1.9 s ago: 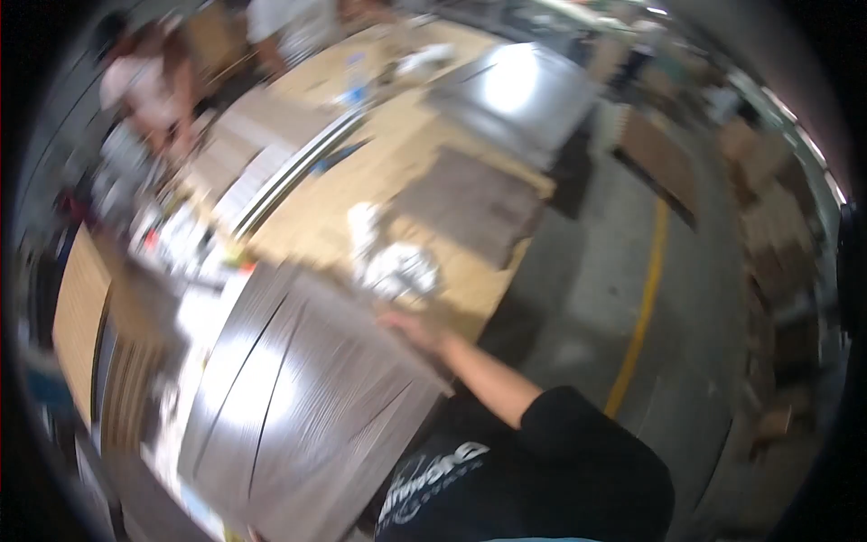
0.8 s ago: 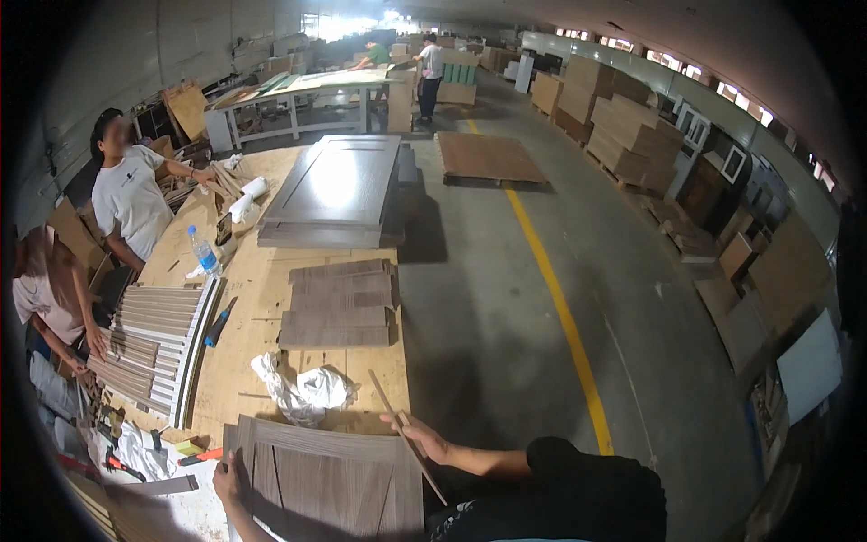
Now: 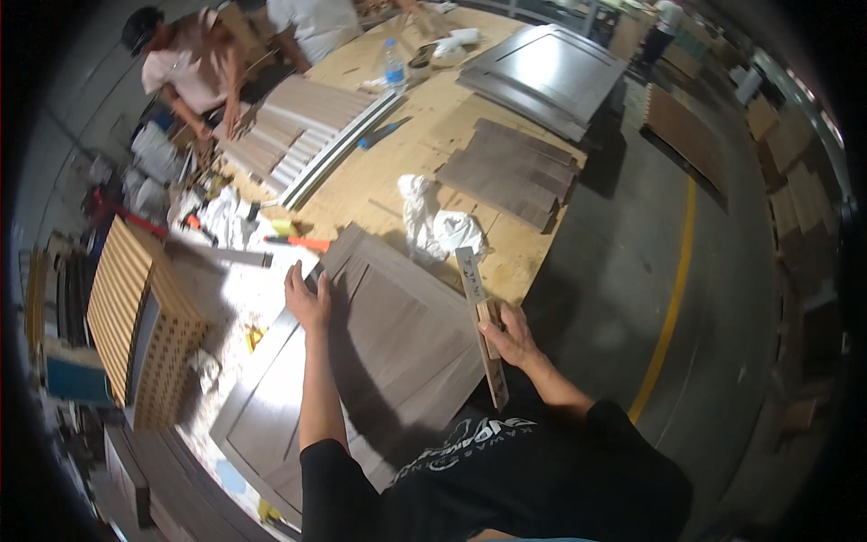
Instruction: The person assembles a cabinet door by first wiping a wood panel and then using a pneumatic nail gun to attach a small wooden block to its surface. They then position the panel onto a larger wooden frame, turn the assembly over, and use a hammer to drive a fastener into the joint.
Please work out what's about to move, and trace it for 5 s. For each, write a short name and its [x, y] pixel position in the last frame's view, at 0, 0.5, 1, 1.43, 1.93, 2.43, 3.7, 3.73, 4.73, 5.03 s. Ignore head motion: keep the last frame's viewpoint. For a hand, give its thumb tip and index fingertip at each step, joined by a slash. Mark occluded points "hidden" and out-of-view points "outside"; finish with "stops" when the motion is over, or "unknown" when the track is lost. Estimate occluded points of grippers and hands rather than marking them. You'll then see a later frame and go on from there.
grey wood-grain cabinet door: [355, 379] [331, 401] [352, 424] [293, 373] [360, 397] [346, 387] [357, 365] stops
white spacer jig with wooden handle: [482, 325] [459, 320] [648, 281] [660, 307] [410, 376] [402, 314] stops
white plastic glue bag: [457, 230] [457, 230] [457, 230] [457, 230] [457, 230] [457, 230] [457, 230] [457, 230] [457, 216] [525, 165]
grey wood-grain strip: [526, 140] [526, 140] [526, 140] [526, 140] [526, 140] [526, 140] [508, 158] [506, 158] [522, 150] [522, 150]
left hand: [323, 277]/[300, 266] [403, 479]/[378, 462] outside/[280, 536] [127, 408]/[126, 420] [360, 445]/[336, 430] [405, 466]/[369, 453] [504, 232]/[498, 237] [504, 232]/[497, 236] [473, 220]/[458, 221] [541, 182]/[521, 179]
right hand: [483, 323]/[487, 301] [468, 302]/[451, 286] [696, 274]/[673, 243] [660, 293]/[642, 262] [386, 361]/[371, 325] [372, 304]/[373, 252] [526, 163]/[527, 163] [526, 163]/[527, 163] [544, 171]/[523, 158] [538, 160]/[504, 158]

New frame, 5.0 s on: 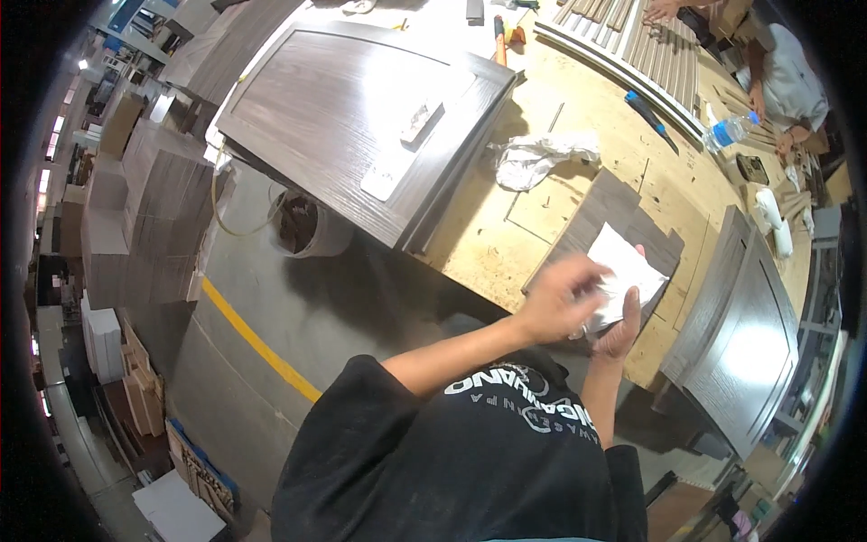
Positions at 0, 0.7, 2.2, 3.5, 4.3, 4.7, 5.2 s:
white plastic glue bag: [620, 275] [547, 227] [607, 295] [657, 218] [598, 268] [575, 306] [604, 258]
left hand: [595, 296]/[598, 264] [558, 202]/[584, 209] [619, 309]/[622, 281] [675, 232]/[670, 206] [617, 271]/[619, 242] [586, 315]/[595, 288] [619, 262]/[620, 244]
right hand: [628, 292]/[632, 251] [628, 341]/[636, 336] [634, 318]/[647, 325] [612, 320]/[628, 326] [608, 318]/[630, 322] [626, 320]/[641, 320] [628, 321]/[643, 322]

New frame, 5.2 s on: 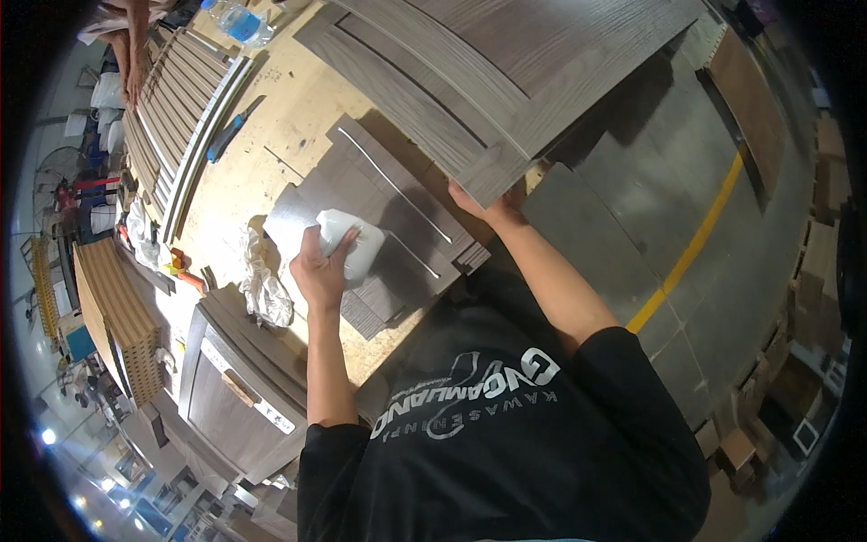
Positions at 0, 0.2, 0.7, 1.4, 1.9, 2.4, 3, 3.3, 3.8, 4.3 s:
white plastic glue bag: [348, 244] [323, 217] [298, 180] [378, 315] [333, 270] [285, 209] [342, 322] [355, 324] [295, 269] [267, 223]
left hand: [349, 232]/[329, 231] [327, 202]/[304, 208] [294, 163]/[278, 175] [374, 307]/[353, 302] [323, 254]/[304, 256] [274, 189]/[264, 204] [331, 310]/[309, 309] [345, 314]/[326, 315] [285, 252]/[271, 258] [257, 202]/[246, 219]
right hand: [450, 182]/[460, 153] [452, 181]/[462, 152] [451, 187]/[458, 158] [451, 177]/[467, 156] [453, 177]/[467, 155] [451, 180]/[466, 151] [452, 175]/[467, 151] [458, 176]/[464, 156] [455, 173]/[470, 151] [458, 174]/[478, 148]

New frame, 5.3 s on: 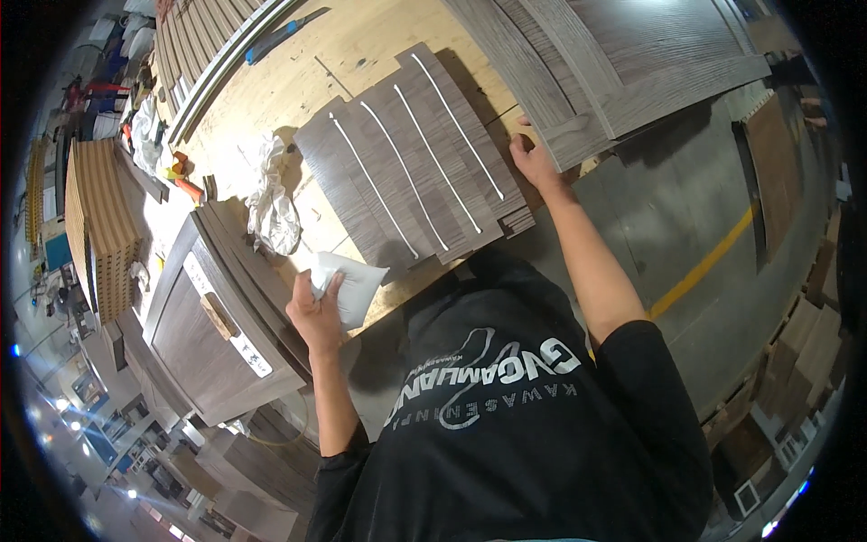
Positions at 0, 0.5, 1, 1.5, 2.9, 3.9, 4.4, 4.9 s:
white plastic glue bag: [348, 286] [319, 261] [281, 183] [270, 151] [284, 270] [289, 232] stops
left hand: [336, 271]/[316, 268] [310, 244]/[293, 242] [268, 163]/[255, 176] [260, 129]/[243, 149] [257, 281]/[284, 247] [288, 239]/[282, 236] [294, 249]/[275, 245] [303, 265]/[284, 257]
right hand: [519, 136]/[526, 124] [519, 134]/[527, 122] [513, 136]/[528, 121] [511, 136]/[524, 122] [519, 137]/[526, 123] [520, 136]/[528, 123] [497, 171]/[503, 155] [509, 163]/[513, 154]

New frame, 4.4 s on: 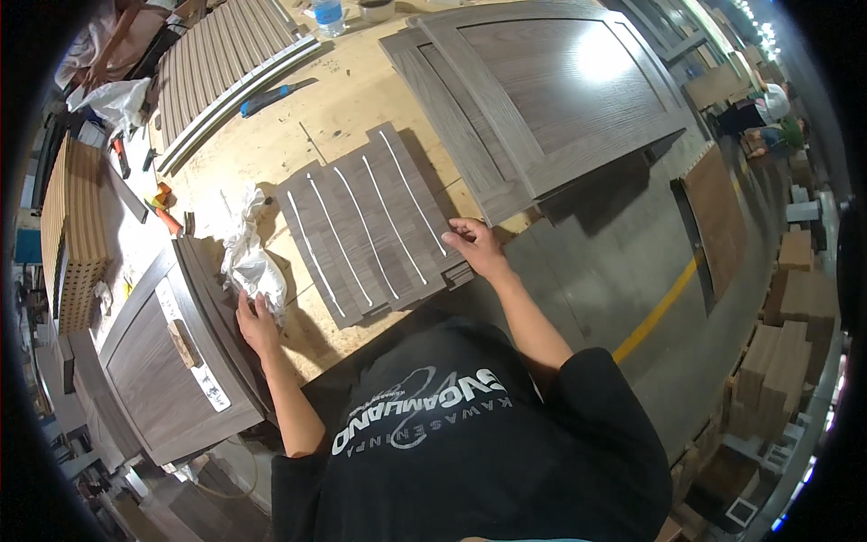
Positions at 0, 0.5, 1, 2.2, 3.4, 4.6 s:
grey wood-grain strip: [415, 191] [420, 192] [412, 216] [190, 346] stops
left hand: [258, 296]/[241, 290] [268, 309]/[250, 300] [287, 383]/[274, 364] [197, 369]/[176, 366] [204, 351]/[183, 346] [174, 338]/[161, 325]
right hand: [442, 236]/[449, 223] [453, 229]/[457, 222] [453, 259]/[452, 246] [207, 351]/[184, 320] stops

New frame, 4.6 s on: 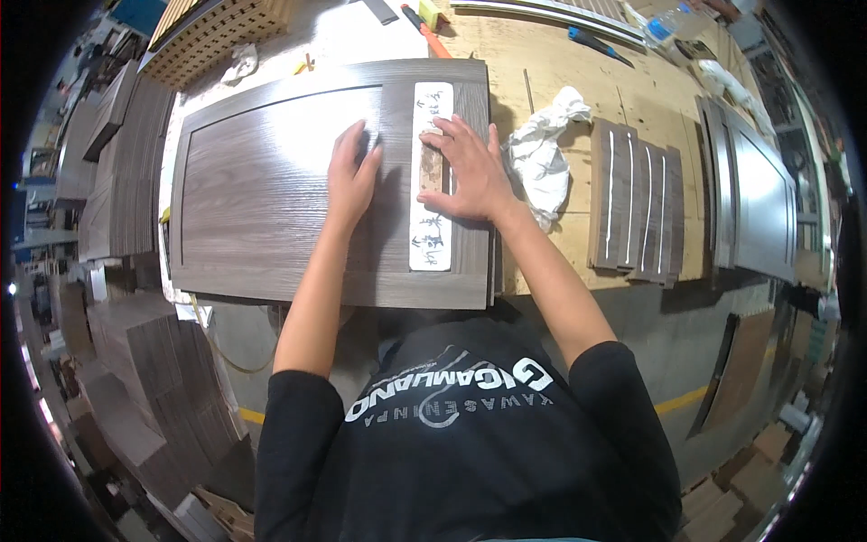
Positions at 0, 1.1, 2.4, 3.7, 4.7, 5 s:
grey wood-grain strip: [397, 176] [415, 168] [431, 157] [400, 158] stops
yellow pneumatic nail gun: [165, 228] [165, 228] [177, 232] [324, 71] [356, 81] [355, 81]
left hand: [376, 152]/[363, 126] [419, 209]/[378, 165] [204, 231]/[183, 218] [329, 88]/[339, 74] [356, 86]/[354, 81] [358, 89]/[354, 82]
right hand: [423, 197]/[428, 137] [420, 157]/[477, 109] [415, 173]/[480, 117] [385, 164]/[456, 139] unknown

